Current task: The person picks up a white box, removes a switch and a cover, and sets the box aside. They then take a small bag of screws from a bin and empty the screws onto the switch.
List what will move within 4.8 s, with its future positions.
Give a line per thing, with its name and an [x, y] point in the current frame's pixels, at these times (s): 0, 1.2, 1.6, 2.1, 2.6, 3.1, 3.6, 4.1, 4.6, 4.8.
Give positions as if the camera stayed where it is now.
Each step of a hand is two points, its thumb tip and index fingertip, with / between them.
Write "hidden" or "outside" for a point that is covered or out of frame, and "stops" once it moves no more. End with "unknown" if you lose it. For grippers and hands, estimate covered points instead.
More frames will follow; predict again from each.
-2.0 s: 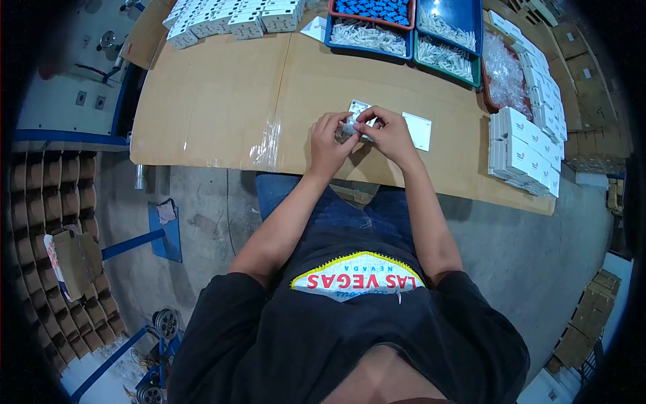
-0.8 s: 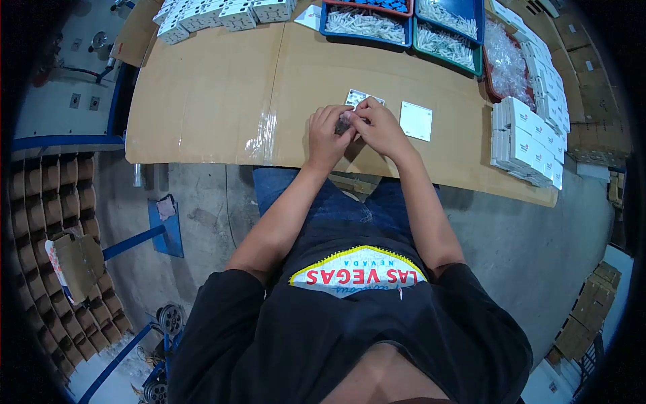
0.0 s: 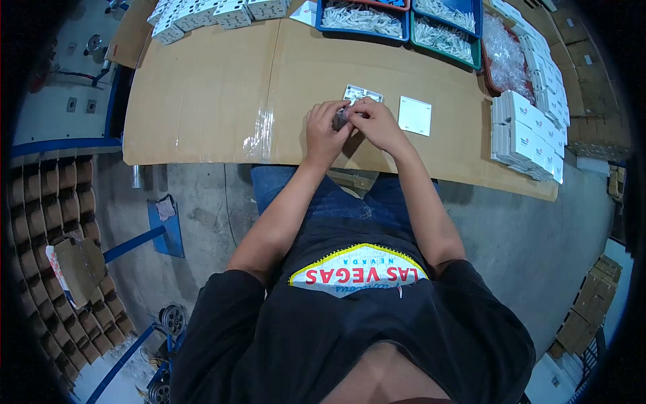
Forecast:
right hand: [348, 115]/[347, 116] [352, 114]/[351, 114] [351, 109]/[351, 112] [349, 107]/[346, 111] [348, 109]/[344, 116] [376, 85]/[374, 84] [434, 11]/[429, 9] [446, 11]/[442, 9] [431, 6]/[431, 5] [432, 8]/[430, 7]

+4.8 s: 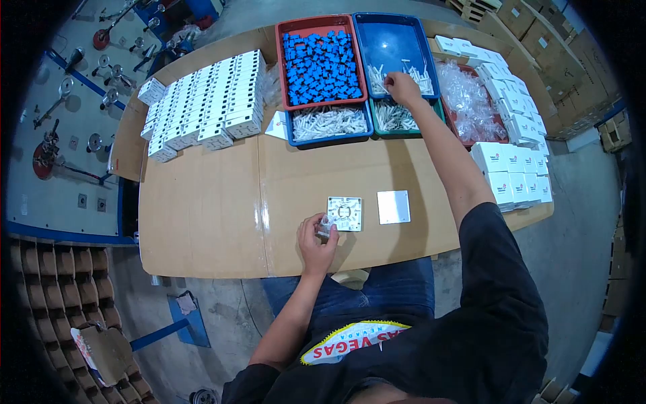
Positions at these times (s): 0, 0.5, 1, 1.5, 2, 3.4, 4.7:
small white plastic tube: [385, 80] [374, 141] [330, 217] hidden hidden hidden hidden
right hand: [388, 85]/[386, 83] [377, 134]/[375, 131] [333, 220]/[334, 214] [335, 216]/[333, 217] [329, 221]/[330, 223] [415, 132]/[414, 126] [396, 138]/[394, 131]

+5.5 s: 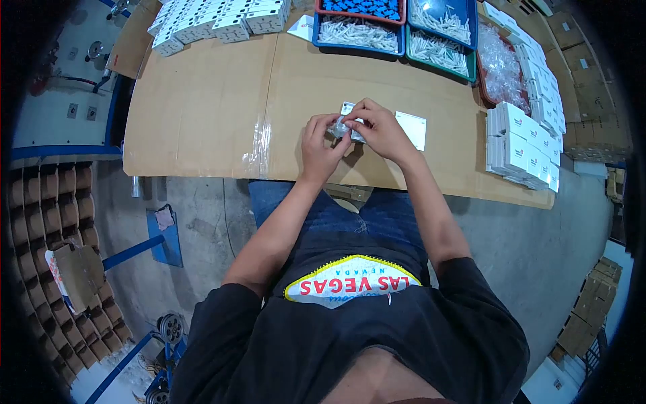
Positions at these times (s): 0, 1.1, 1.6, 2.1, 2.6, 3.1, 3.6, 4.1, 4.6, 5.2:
small clear plastic bag of screws: [338, 129] [334, 128] [330, 127] [329, 126] [343, 133] [355, 139] [353, 143] [351, 145] [354, 140] [362, 133]
small white plastic tube: hidden hidden [388, 39] [397, 46] [377, 107] [369, 118] [356, 129] hidden hidden hidden
left hand: [348, 134]/[339, 117] [346, 131]/[337, 116] [343, 128]/[332, 115] [339, 126]/[332, 115] [324, 117]/[355, 119] [342, 121]/[368, 130] [343, 121]/[367, 128] [341, 121]/[364, 130] [357, 131]/[357, 127] [356, 130]/[355, 125]
right hand: [349, 124]/[347, 121] [346, 113]/[340, 115] [386, 41]/[388, 36] [395, 47]/[397, 47] [385, 112]/[382, 106] [379, 122]/[376, 117] [367, 132]/[364, 127] [367, 142]/[364, 136] [373, 138]/[375, 134] [376, 135]/[375, 128]

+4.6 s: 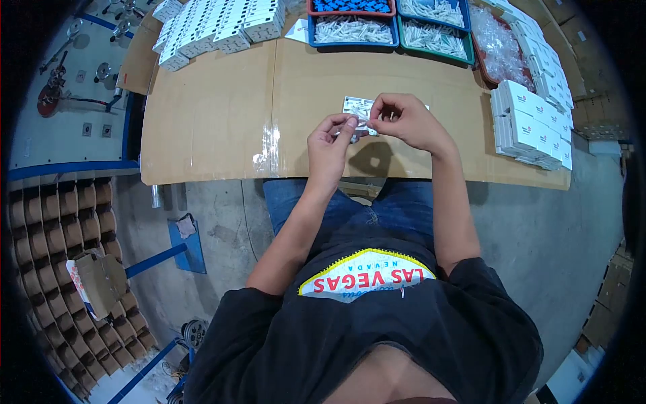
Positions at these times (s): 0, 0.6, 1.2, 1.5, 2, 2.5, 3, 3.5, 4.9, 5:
left hand: [356, 121]/[356, 117] [351, 118]/[351, 114] [357, 122]/[353, 112] [357, 124]/[352, 114] [355, 123]/[351, 115] [352, 121]/[353, 116] [343, 122]/[347, 119] [352, 123]/[350, 118] stops
right hand: [372, 126]/[374, 122] [372, 122]/[371, 115] [372, 121]/[373, 112] [373, 120]/[372, 115] [369, 121]/[370, 116] [367, 121]/[368, 117] [363, 126]/[362, 121] [365, 124]/[366, 119] [361, 126]/[360, 121] [361, 125]/[360, 120]

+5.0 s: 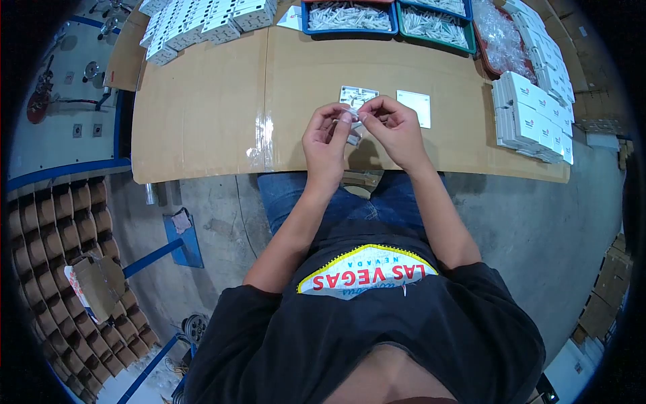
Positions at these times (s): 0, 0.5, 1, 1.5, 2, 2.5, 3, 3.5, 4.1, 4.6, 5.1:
small clear plastic bag of screws: [353, 127] [355, 129] [360, 138] [360, 130] [360, 122] [357, 103] stops
left hand: [348, 115]/[347, 110] [351, 117]/[349, 112] [358, 123]/[356, 116] [350, 128]/[344, 116] [355, 130]/[352, 113] [349, 101]/[349, 90] [348, 105]/[349, 95] [350, 108]/[349, 102] [351, 109]/[345, 102] [354, 122]/[344, 97] [358, 132]/[333, 90]
right hand: [361, 117]/[359, 111] [359, 119]/[358, 113] [365, 123]/[361, 113] [370, 137]/[366, 125] [374, 123]/[373, 118] [368, 108]/[368, 101] [370, 111]/[367, 104] [372, 116]/[370, 111] [371, 114]/[374, 111] [377, 107]/[380, 103] [384, 90]/[385, 85]

